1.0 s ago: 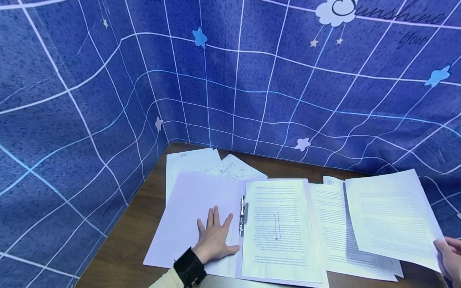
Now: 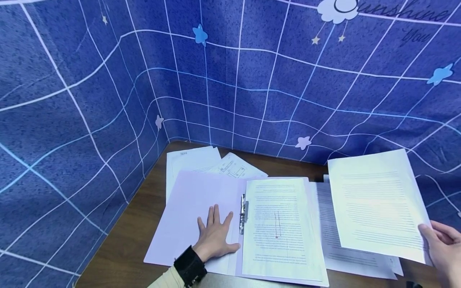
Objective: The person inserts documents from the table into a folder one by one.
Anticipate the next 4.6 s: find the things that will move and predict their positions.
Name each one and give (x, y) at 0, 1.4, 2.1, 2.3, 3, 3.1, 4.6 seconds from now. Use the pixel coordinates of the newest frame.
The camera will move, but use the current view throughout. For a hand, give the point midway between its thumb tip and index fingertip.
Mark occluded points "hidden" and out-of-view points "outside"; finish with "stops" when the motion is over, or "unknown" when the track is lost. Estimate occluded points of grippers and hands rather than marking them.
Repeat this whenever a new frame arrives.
printed text document: hidden (311, 211) (290, 217) (287, 217) (283, 221) (282, 221) (280, 224)

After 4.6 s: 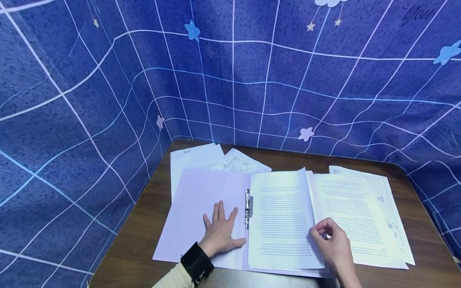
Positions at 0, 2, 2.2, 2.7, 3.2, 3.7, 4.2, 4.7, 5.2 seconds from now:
right hand: (310, 230) (316, 227) (320, 223) (346, 211) (363, 211) (377, 213) (395, 219) (403, 223) (399, 225)

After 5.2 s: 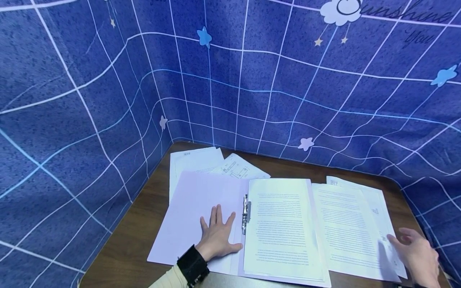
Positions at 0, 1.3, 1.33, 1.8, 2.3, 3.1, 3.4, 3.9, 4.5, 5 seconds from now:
stapled text document: (349, 230) (349, 230) (349, 230) (349, 229) (350, 229) (350, 229) (350, 229) (351, 229) (355, 229) (369, 219)
right hand: (393, 236) (371, 237) (371, 237) (371, 237) (371, 236) (375, 237) (375, 239) (380, 238) (389, 232) (412, 223)

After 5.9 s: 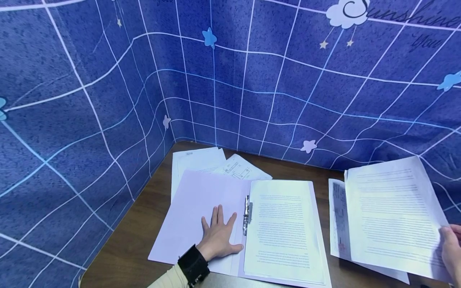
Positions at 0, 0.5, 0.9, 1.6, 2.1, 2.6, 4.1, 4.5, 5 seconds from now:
stapled text document: (394, 217) (375, 214) (357, 213) (324, 214) (311, 218) (299, 221) (285, 226) stops
right hand: (443, 226) (424, 223) (403, 222) (358, 215) (343, 217) (330, 221) (311, 227) stops

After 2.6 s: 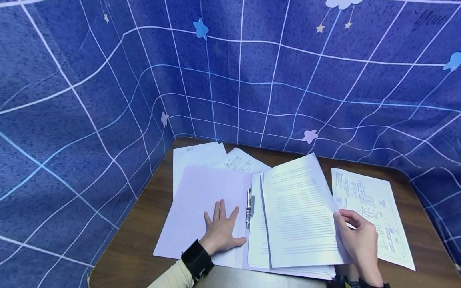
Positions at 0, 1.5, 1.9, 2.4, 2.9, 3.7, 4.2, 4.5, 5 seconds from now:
stapled text document: (300, 214) (286, 218) stops
right hand: (332, 212) (313, 219) (312, 221) (311, 220) (311, 221) (311, 224) (313, 223) (320, 216) (345, 207)

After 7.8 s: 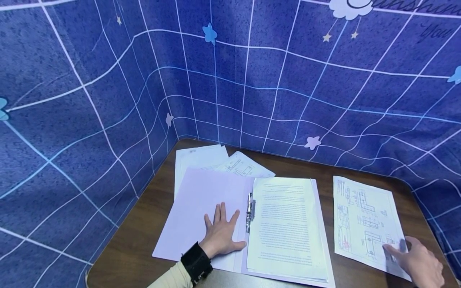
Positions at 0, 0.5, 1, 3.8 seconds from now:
technical drawing sheet: (370, 224) (370, 225) (371, 225) (385, 210)
right hand: (391, 245) (391, 246) (391, 246) (423, 228)

